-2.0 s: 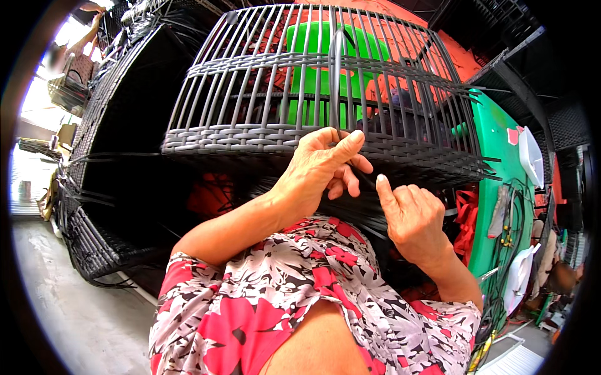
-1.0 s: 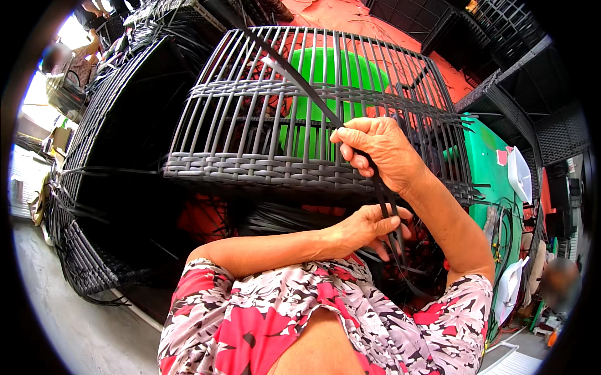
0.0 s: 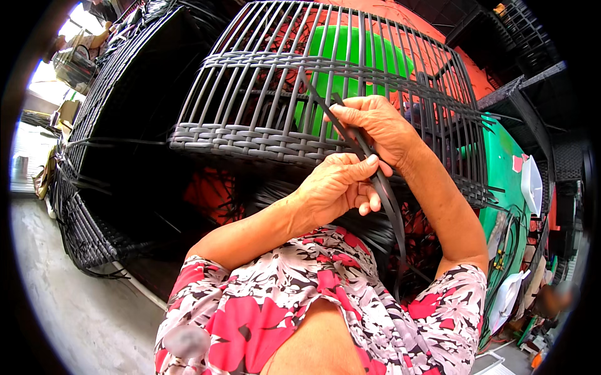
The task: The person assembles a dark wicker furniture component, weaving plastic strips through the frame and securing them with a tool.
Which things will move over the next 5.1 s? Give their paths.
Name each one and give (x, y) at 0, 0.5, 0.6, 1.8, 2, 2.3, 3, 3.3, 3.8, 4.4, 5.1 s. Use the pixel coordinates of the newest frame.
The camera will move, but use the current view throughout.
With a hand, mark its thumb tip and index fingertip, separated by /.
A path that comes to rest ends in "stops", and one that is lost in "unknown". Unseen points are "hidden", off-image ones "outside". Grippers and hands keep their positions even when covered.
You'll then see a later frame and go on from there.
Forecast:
black plastic wicker strips: (377, 176) (367, 175) (369, 162) (375, 180) (366, 177) (383, 190) (440, 205) (493, 194) (496, 151) (486, 145) (478, 158)
left hand: (371, 153)/(387, 172) (372, 185)/(382, 197) (354, 169)/(361, 170) (367, 171)/(376, 180) (356, 167)/(371, 179) (380, 183)/(389, 193) (441, 199)/(439, 203) (465, 164)/(476, 163) (465, 155)/(475, 158) (474, 160)/(474, 147) (424, 223)/(452, 196)
right hand: (335, 110)/(330, 122) (331, 144)/(331, 155) (344, 143)/(340, 142) (384, 183)/(383, 177) (380, 182)/(383, 178) (387, 195)/(390, 193) (440, 210)/(438, 207) (496, 204)/(495, 203) (500, 160)/(500, 165) (488, 155)/(490, 159) (477, 165)/(477, 168)

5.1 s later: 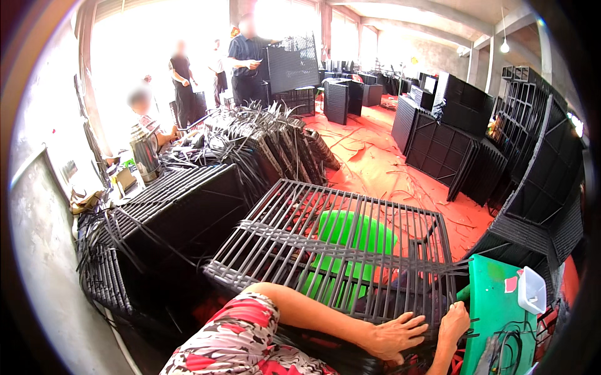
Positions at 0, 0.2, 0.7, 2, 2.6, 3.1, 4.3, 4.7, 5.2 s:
black plastic wicker strips: (454, 300) (459, 296) hidden (485, 318) (467, 297) (454, 297) (450, 304) (448, 297) (452, 302)
left hand: (395, 363)/(423, 338) (383, 355)/(418, 337) (390, 353)/(422, 337) (373, 346)/(406, 335) (434, 303)/(444, 299) (437, 299)/(439, 297) (439, 299)/(442, 298) (442, 294)/(436, 288) (447, 295)/(442, 289)
right hand: (453, 306)/(454, 308) (461, 303)/(461, 306) (480, 304)/(480, 308) (485, 326)/(485, 328) (471, 303)/(469, 306) (461, 303)/(459, 301) (454, 309)/(451, 308) (453, 301)/(450, 300) (458, 307)/(455, 302)

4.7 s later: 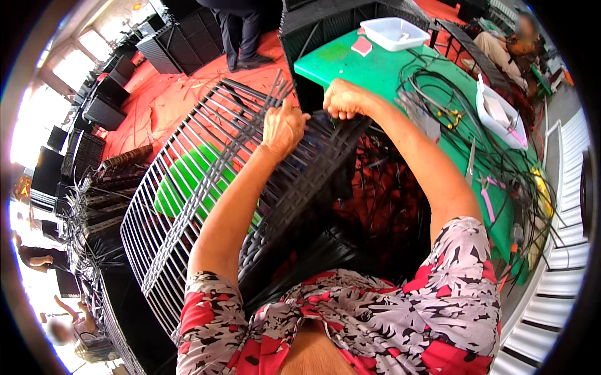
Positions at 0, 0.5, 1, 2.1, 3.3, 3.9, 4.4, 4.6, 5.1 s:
black plastic wicker strips: (319, 113) (327, 113) (323, 115) (327, 113) (326, 115) (334, 110) (288, 119) (289, 126) (305, 133)
left hand: (310, 118)/(299, 121) (314, 114)/(304, 116) (316, 113)/(305, 115) (315, 114)/(304, 116) (315, 121)/(311, 127) (311, 121)/(307, 129) (280, 118)/(278, 125) (277, 121)/(275, 129) (299, 141)/(300, 135)
right hand: (330, 110)/(327, 112) (338, 111)/(331, 109) (336, 116)/(327, 116) (339, 113)/(336, 114) (335, 111)/(340, 114) (350, 103)/(356, 100) (295, 119)/(296, 123) (295, 123)/(297, 127) (318, 128)/(316, 129)

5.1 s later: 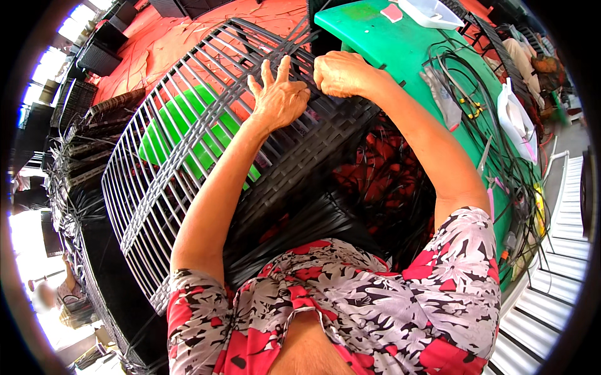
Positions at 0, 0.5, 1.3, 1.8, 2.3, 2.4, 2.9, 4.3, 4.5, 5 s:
black plastic wicker strips: (314, 86) (301, 81) (297, 98) (271, 113) (277, 126) (282, 124) (252, 125) (237, 145) (250, 152) (228, 149)
left hand: (306, 94)/(306, 89) (295, 84)/(295, 80) (289, 109)/(286, 107) (263, 115)/(263, 113) (273, 134)/(275, 126) (273, 130)/(275, 124) (243, 125)/(241, 120) (232, 164)/(231, 159) (255, 163)/(250, 150) (226, 163)/(212, 147)
right hand: (329, 83)/(327, 84) (302, 80)/(296, 81) (299, 95)/(294, 88) (279, 116)/(288, 117) (293, 122)/(296, 122) (292, 123)/(292, 122) (256, 129)/(251, 124) (246, 147)/(248, 141) (254, 147)/(258, 146) (238, 148)/(232, 141)

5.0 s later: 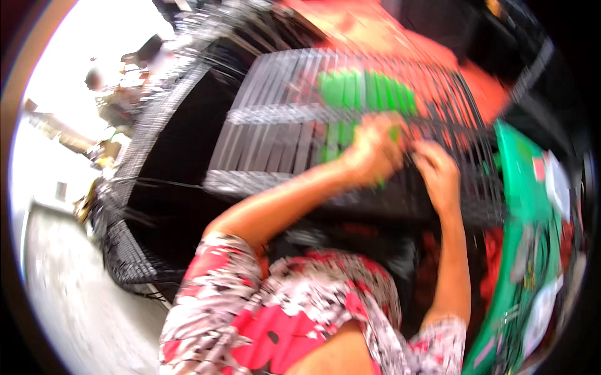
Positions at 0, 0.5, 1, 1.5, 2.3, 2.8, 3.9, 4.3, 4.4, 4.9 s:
black plastic wicker strips: (409, 153) (389, 158) (378, 168) (366, 151) (350, 157) (328, 149) (338, 159) (331, 162) (330, 162) (330, 168)
left hand: (398, 159)/(402, 139) (371, 157)/(377, 146) (370, 167)/(370, 163) (359, 147)/(359, 144) (341, 158)/(342, 153) (324, 153)/(325, 152) (336, 163)/(335, 160) (327, 164)/(330, 162) stops
right hand: (417, 159)/(416, 151) (400, 161)/(402, 161) (387, 159)/(387, 158) (369, 152)/(367, 149) (356, 156)/(358, 151) (336, 152)/(335, 150) (341, 166)/(346, 156) (334, 166)/(333, 159) (334, 166)/(332, 159) (335, 171)/(337, 168)

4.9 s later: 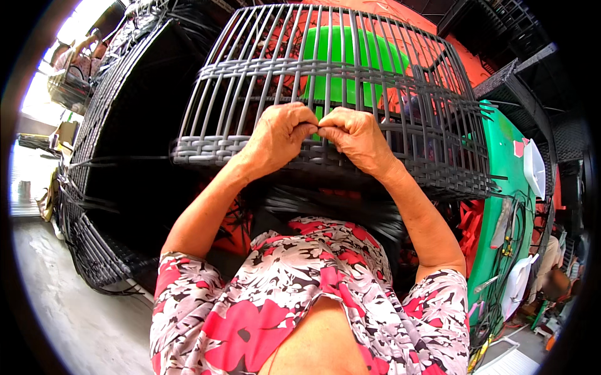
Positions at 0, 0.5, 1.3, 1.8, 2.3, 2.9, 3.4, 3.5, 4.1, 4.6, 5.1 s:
black plastic wicker strips: (317, 128) (331, 99) (292, 91) (289, 104) (268, 94) (260, 102) (244, 92) (239, 89) (248, 87) (244, 97) (219, 92)
left hand: (313, 126)/(313, 123) (302, 115)/(306, 97) (289, 91)/(284, 90) (273, 112)/(279, 98) (259, 93)/(253, 91) (254, 106)/(257, 97) (236, 94)/(233, 94) (231, 87)/(226, 88) (237, 103)/(240, 82) (239, 101)/(242, 93) (210, 89)/(210, 83)
right hand: (323, 131)/(324, 127) (331, 103)/(340, 114) (294, 93)/(298, 95) (291, 103)/(297, 104) (274, 90)/(272, 82) (262, 102)/(265, 104) (250, 91)/(250, 86) (243, 93)/(242, 93) (250, 93)/(253, 96) (241, 97)/(244, 98) (224, 91)/(222, 93)

